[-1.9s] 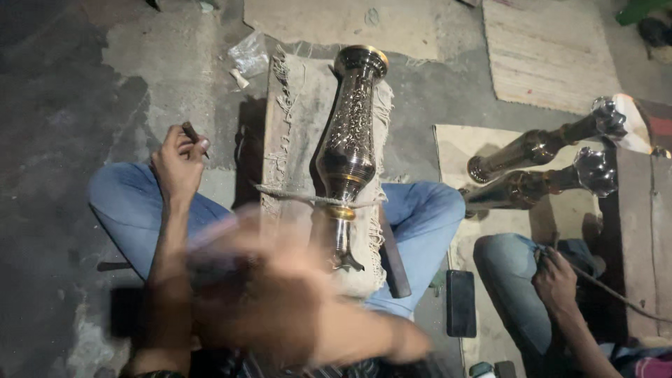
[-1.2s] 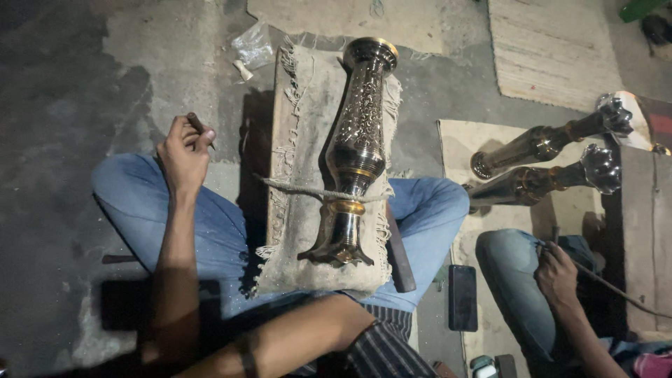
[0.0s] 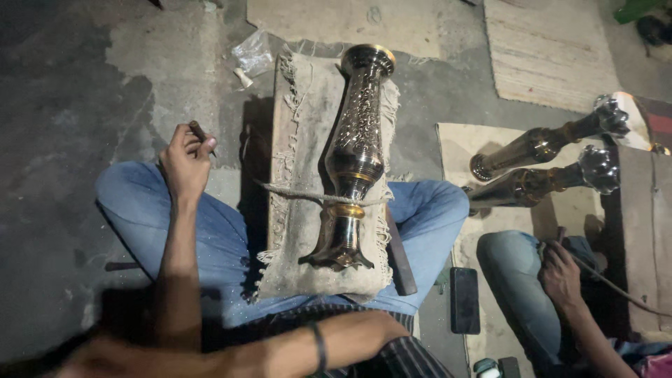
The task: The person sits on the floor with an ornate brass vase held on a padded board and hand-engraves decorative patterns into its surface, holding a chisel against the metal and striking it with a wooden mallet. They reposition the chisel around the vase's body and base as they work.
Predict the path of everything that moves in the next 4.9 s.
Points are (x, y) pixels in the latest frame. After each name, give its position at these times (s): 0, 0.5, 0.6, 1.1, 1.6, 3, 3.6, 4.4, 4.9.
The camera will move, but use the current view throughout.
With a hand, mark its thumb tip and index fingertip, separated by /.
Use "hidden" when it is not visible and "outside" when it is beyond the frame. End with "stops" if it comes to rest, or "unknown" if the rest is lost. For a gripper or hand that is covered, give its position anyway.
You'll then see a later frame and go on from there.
metal chisel: (202, 136) (206, 138) (206, 139) (211, 142) (208, 140) (339, 159) (354, 158) (363, 151) (330, 152)
wooden mallet stick: (400, 255) (400, 255) (400, 255) (400, 255) (400, 255) (447, 100) (377, 92) (407, 84) (345, 107)
dark gold-banded vase: (242, 226) (485, 79) (520, 85) (484, 145) (426, 151) stops
left hand: (219, 126)/(205, 115) (221, 132)/(209, 122) (219, 132)/(207, 125) (226, 133)/(215, 123) (222, 133)/(212, 121) (346, 167)/(340, 156) (354, 167)/(358, 162) (353, 162)/(362, 142) (343, 164)/(338, 157)
right hand: (529, 240)/(528, 224) (534, 216)/(552, 207) (539, 171)/(565, 164) (490, 111)/(522, 97) (451, 191)/(467, 182) (449, 135)/(467, 83) (423, 116)/(402, 71) (433, 124)/(411, 90) (408, 84)/(357, 60)

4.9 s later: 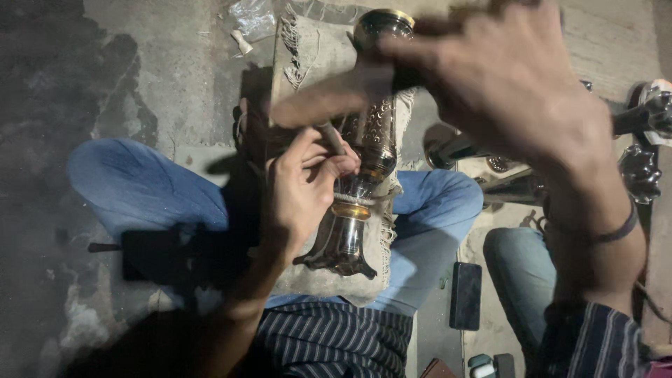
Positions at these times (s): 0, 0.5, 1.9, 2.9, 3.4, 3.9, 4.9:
metal chisel: (335, 142) (320, 144) (343, 142) (324, 135) (308, 140) (289, 138) (409, 208)
wooden mallet stick: (357, 89) (319, 57) (374, 99) (334, 73) (294, 33) (333, 37) (423, 208)
left hand: (350, 157)/(344, 149) (342, 156)/(332, 151) (347, 150)/(347, 145) (340, 151)/(333, 144) (329, 153)/(317, 147) (309, 149)/(299, 140) (399, 231)/(406, 210)
right hand: (438, 64)/(376, 29) (407, 63)/(357, 19) (437, 94)/(395, 53) (418, 70)/(383, 36) (390, 62)/(359, 27) (438, 83)/(401, 22) (406, 226)/(421, 207)

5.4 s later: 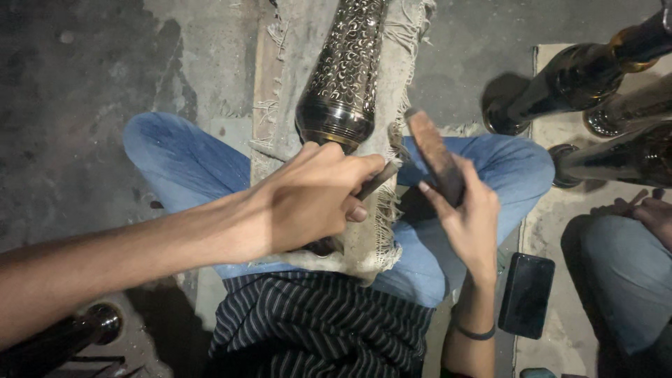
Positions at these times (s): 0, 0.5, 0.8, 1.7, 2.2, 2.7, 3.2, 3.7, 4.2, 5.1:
metal chisel: (376, 182) (368, 176) (365, 176) (363, 177) (364, 176) (375, 184) (375, 174) (360, 177) (364, 191) (338, 173)
wooden mallet stick: (437, 160) (453, 128) (430, 138) (427, 150) (450, 152) (454, 149) (463, 172) (473, 138) (483, 140) (438, 88)
left hand: (349, 203)/(361, 189) (351, 203)/(360, 186) (351, 201)/(352, 186) (349, 206)/(349, 186) (352, 207)/(349, 188) (354, 213)/(350, 199) (359, 210)/(374, 189) (344, 214)/(363, 170) (353, 215)/(370, 175) (330, 204)/(336, 182)
right hand: (425, 185)/(450, 161) (419, 167)/(447, 136) (414, 175)/(435, 134) (424, 180)/(436, 133) (430, 175)/(457, 141) (410, 200)/(426, 163) (422, 205)/(449, 166) (433, 171)/(463, 132) (417, 186)/(435, 161) (434, 168)/(417, 111)

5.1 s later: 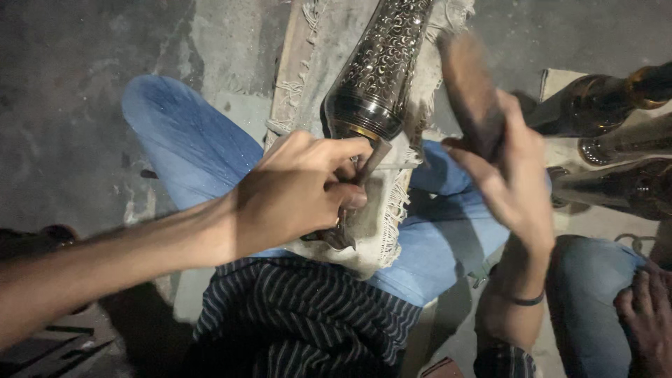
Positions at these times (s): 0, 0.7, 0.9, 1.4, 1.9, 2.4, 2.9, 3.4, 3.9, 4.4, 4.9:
metal chisel: (369, 167) (386, 180) (386, 182) (370, 150) (385, 182) (388, 191) (365, 164) (369, 168) (376, 187) (280, 102) (299, 139)
wooden mallet stick: (472, 97) (430, 165) (438, 174) (489, 179) (498, 161) (467, 174) (470, 126) (481, 144) (452, 186) (328, 302) (477, 246)
engraved brass vase: (365, 101) (365, 101) (365, 101) (365, 101) (365, 101) (365, 101) (365, 101) (365, 101) (365, 101) (346, 100) (348, 97)
left hand: (356, 197)/(365, 176) (365, 205)/(391, 170) (364, 204)/(387, 175) (371, 189)/(384, 167) (367, 209)/(401, 165) (363, 203)/(395, 170) (354, 197)/(373, 149) (356, 195)/(375, 152) (355, 201)/(387, 174) (289, 128)/(299, 112) (301, 176)/(310, 146)
right hand: (454, 174)/(448, 116) (430, 186)/(447, 147) (423, 190)/(449, 147) (432, 198)/(468, 166) (450, 192)/(478, 161) (451, 192)/(488, 128) (443, 181)/(459, 120) (439, 187)/(467, 119) (431, 214)/(454, 174) (347, 287)/(361, 246) (421, 244)/(445, 225)

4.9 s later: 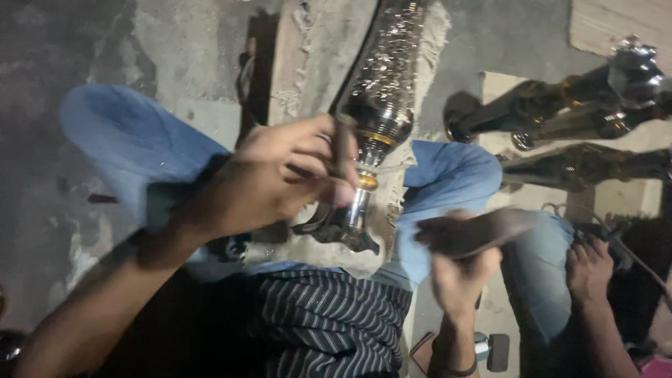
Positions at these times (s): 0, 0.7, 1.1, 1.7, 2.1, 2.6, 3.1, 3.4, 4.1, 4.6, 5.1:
metal chisel: (341, 155) (392, 178) (394, 179) (396, 183) (386, 172) (380, 172) (393, 176) (393, 180) (345, 132) (297, 120) (320, 141)
wooden mallet stick: (480, 233) (496, 169) (500, 139) (499, 141) (480, 124) (435, 145) (445, 154) (460, 140) (421, 251) (392, 281) (490, 198)
left hand: (349, 192)/(350, 161) (379, 209)/(406, 153) (376, 207)/(405, 168) (382, 211)/(402, 168) (380, 205)/(396, 160) (379, 205)/(390, 154) (381, 206)/(396, 156) (381, 208)/(394, 164) (353, 166)/(357, 143) (313, 143)/(309, 120) (333, 178)/(334, 146)
right hand: (429, 238)/(449, 219) (451, 188)/(460, 169) (462, 171)/(483, 151) (460, 186)/(495, 152) (460, 173)/(496, 126) (451, 182)/(462, 128) (449, 179)/(473, 121) (451, 176)/(478, 124) (401, 258)/(413, 226) (387, 264)/(397, 237) (438, 203)/(464, 187)

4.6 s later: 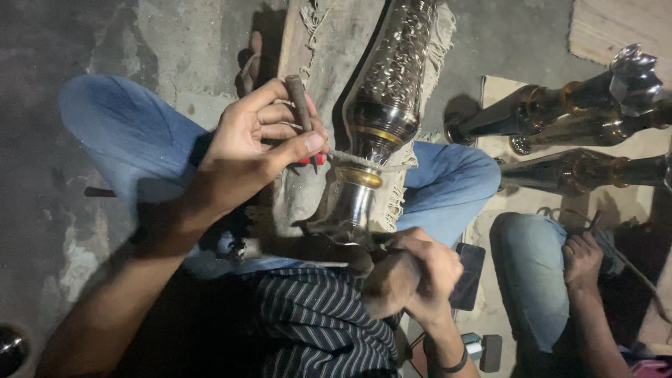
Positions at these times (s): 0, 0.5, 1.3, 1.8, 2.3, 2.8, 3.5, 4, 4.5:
metal chisel: (303, 118) (327, 140) (376, 164) (396, 173) (385, 168) (378, 166) (358, 123) (368, 164) (361, 165)
wooden mallet stick: (393, 281) (491, 201) (467, 175) (487, 133) (426, 133) (471, 91) (478, 164) (478, 121) (467, 122)
left hand: (319, 141)/(315, 118) (339, 177)/(340, 144) (375, 198)/(386, 162) (384, 206)/(402, 155) (374, 197)/(389, 167) (373, 196)/(382, 168) (369, 165)/(373, 144) (362, 187)/(372, 169) (360, 190)/(365, 174)
right hand: (387, 264)/(398, 238) (439, 205)/(465, 190) (429, 194)/(450, 182) (462, 171)/(487, 146) (439, 162)/(462, 105) (441, 161)/(470, 103) (438, 199)/(465, 180) (434, 176)/(463, 153) (436, 156)/(454, 93)

